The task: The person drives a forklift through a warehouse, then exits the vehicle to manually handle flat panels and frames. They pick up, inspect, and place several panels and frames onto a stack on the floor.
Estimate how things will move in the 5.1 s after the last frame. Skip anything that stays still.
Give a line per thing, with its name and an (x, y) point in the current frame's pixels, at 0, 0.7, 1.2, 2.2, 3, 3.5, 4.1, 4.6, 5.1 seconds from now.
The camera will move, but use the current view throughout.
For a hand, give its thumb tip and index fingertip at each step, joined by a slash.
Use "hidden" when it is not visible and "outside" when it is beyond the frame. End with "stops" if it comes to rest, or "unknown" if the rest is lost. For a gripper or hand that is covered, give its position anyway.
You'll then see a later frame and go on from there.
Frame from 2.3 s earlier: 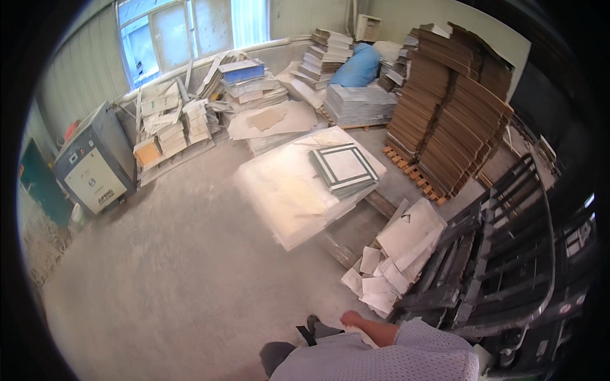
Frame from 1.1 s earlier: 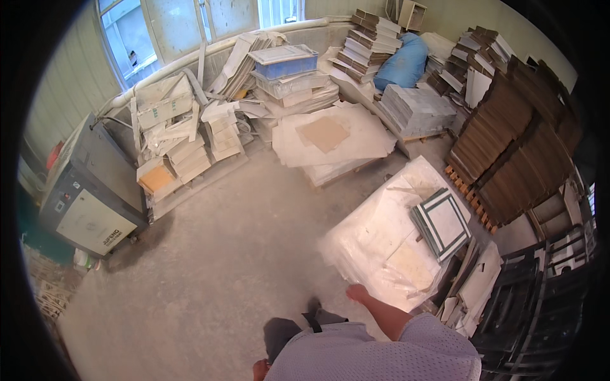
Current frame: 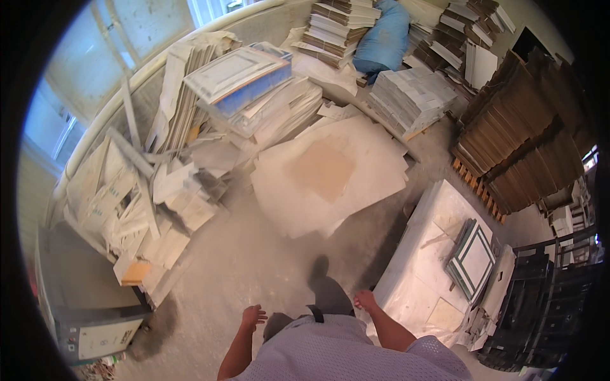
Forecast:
bunch of large white and tan sheets: (329, 173) (329, 173) (324, 176) (330, 190) (361, 126) (235, 57) (214, 75) (238, 67) (238, 67)
left hand: (258, 305)/(261, 307) (263, 227)/(257, 234) (275, 216)/(279, 220) (273, 228)/(271, 232) (292, 165)/(290, 169) (187, 87)/(189, 87) (196, 113)/(202, 116) (268, 201)/(267, 205) (341, 218)/(337, 220)
right hand: (354, 298)/(353, 299) (349, 277)/(347, 280) (345, 246)/(342, 250) (397, 230)/(398, 229) (458, 158)/(458, 157) (320, 62)/(325, 64) (335, 348)/(331, 350) (353, 317)/(351, 316) (401, 308)/(397, 307)

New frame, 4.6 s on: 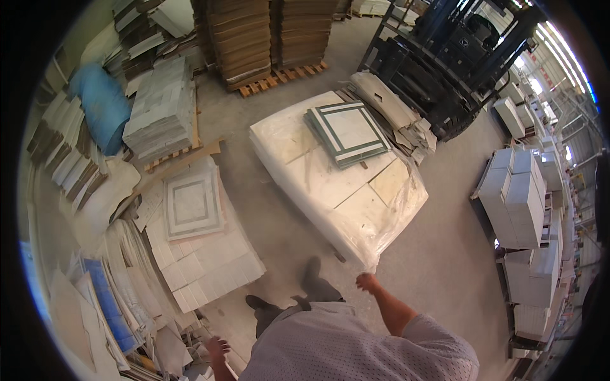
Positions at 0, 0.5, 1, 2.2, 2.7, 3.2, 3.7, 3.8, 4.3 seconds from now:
green-bordered white square panels: (349, 131) (349, 131) (349, 131) (344, 137) (339, 146) (329, 162) (327, 160) (325, 166) (294, 202)
left hand: (215, 336)/(218, 337) (246, 272)/(247, 275) (289, 198)/(290, 204) (319, 159)/(317, 168) (308, 165)/(305, 172) (290, 177)/(291, 185) (289, 170)/(291, 182) (287, 179)/(290, 190) (260, 227)/(268, 240)
right hand: (357, 279)/(356, 280) (367, 230)/(364, 232) (375, 207)/(373, 211) (375, 159)/(382, 167) (369, 164)/(373, 177) (361, 184)/(357, 192) (369, 177)/(366, 188) (370, 181)/(367, 191) (346, 189)/(347, 198)

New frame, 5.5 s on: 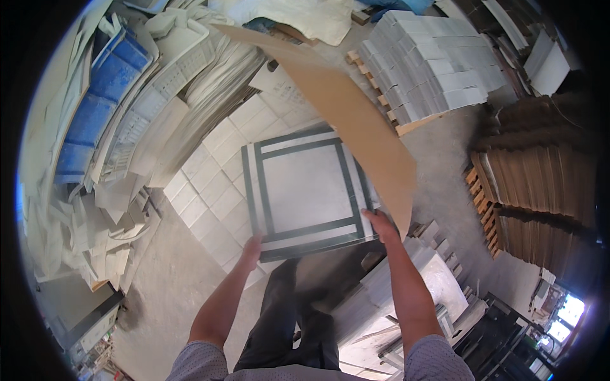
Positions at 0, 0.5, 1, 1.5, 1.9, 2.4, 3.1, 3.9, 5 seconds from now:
dusty green-bordered square panels: (422, 338) (422, 338) (422, 338) (422, 338) (412, 329) (411, 330) (396, 341) (358, 359) (301, 184)
left hand: (259, 230)/(265, 236) (271, 239)/(266, 240) (303, 286)/(298, 288) (372, 334)/(364, 333) (386, 341)/(377, 338) (389, 330)/(377, 325) (373, 317)/(362, 311) (304, 336)/(292, 338) (246, 222)/(249, 224)
right hand: (363, 210)/(365, 213) (365, 205)/(368, 204) (346, 329)/(344, 326) (388, 359)/(386, 361) (400, 357)/(402, 358) (389, 358)/(388, 360) (371, 373)/(363, 366) outside (359, 204)/(358, 204)

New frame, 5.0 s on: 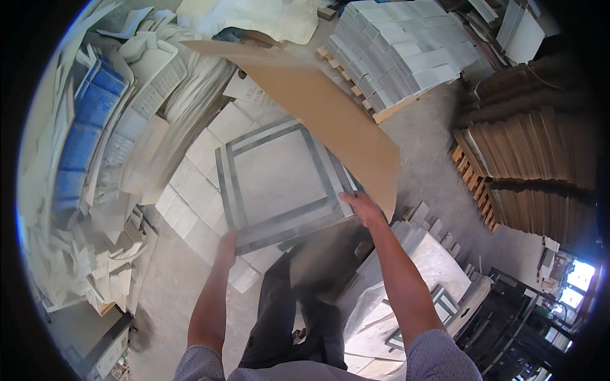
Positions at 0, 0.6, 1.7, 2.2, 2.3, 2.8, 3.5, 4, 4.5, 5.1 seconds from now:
green-bordered white square panels: (440, 307) (440, 307) (440, 307) (440, 307) (440, 307) (426, 316) (422, 320) (399, 312) (411, 321) (400, 355)
left hand: (232, 229)/(236, 230) (232, 229)/(243, 229) (289, 261)/(286, 269) (370, 300)/(360, 304) (376, 311)/(367, 312) (384, 325)/(378, 322) (395, 311)/(383, 307) (379, 295)/(367, 293) (387, 296)/(375, 291) (383, 315)/(373, 317)
right hand: (341, 195)/(341, 196) (333, 186)/(344, 188) (347, 288)/(346, 286) (385, 341)/(379, 340) (388, 344)/(383, 343) (403, 340)/(401, 338) (395, 340)/(390, 336) (377, 363)/(371, 354) (393, 347)/(383, 343) (388, 375)/(372, 377)

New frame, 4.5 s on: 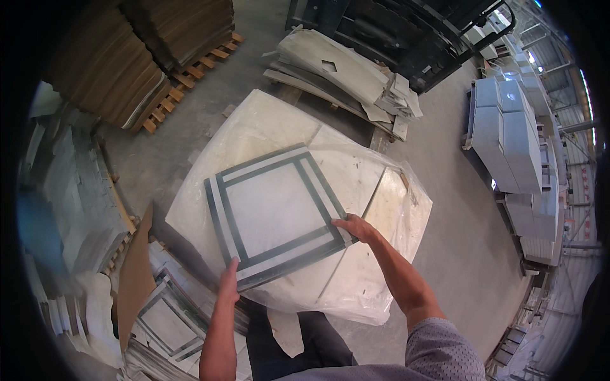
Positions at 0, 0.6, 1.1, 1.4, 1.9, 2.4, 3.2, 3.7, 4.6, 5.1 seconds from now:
green-bordered white square panels: (276, 211) (282, 279) (242, 363) (205, 378) (163, 351) (162, 338) (171, 331) stops
left hand: (234, 258)/(241, 259) (216, 305)/(226, 308) outside outside (203, 378)/(207, 371) (229, 348)/(244, 350) (218, 349)/(222, 351) (231, 344)/(232, 342) (163, 307)/(168, 310) (157, 294)/(161, 295)
right hand: (332, 222)/(336, 223) (350, 268)/(359, 279) (335, 325)/(345, 329) (245, 333)/(263, 333) (154, 318)/(160, 301) (164, 303)/(165, 289) (302, 306)/(303, 306) (357, 317)/(357, 317) (288, 296)/(290, 294) (302, 294)/(303, 294)

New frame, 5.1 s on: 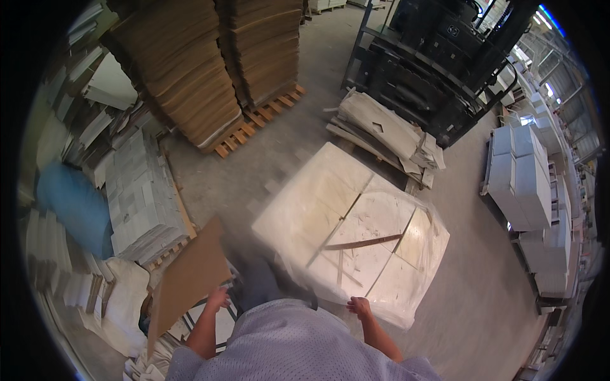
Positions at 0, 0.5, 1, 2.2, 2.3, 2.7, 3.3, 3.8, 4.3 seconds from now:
left hand: (225, 287)/(226, 290) (209, 236)/(208, 239) (202, 226)/(201, 230) (169, 183)/(171, 189) (168, 174)/(168, 180) (187, 148)/(188, 154) (232, 101)/(230, 106) (298, 82)/(295, 87) (341, 99)/(338, 103)
right hand: (350, 299)/(349, 300) (319, 296)/(317, 299) (294, 273)/(292, 277) (260, 217)/(261, 223) (255, 211)/(256, 217) (252, 209)/(251, 214) (282, 172)/(280, 177) (303, 152)/(300, 156) (307, 128)/(302, 133)

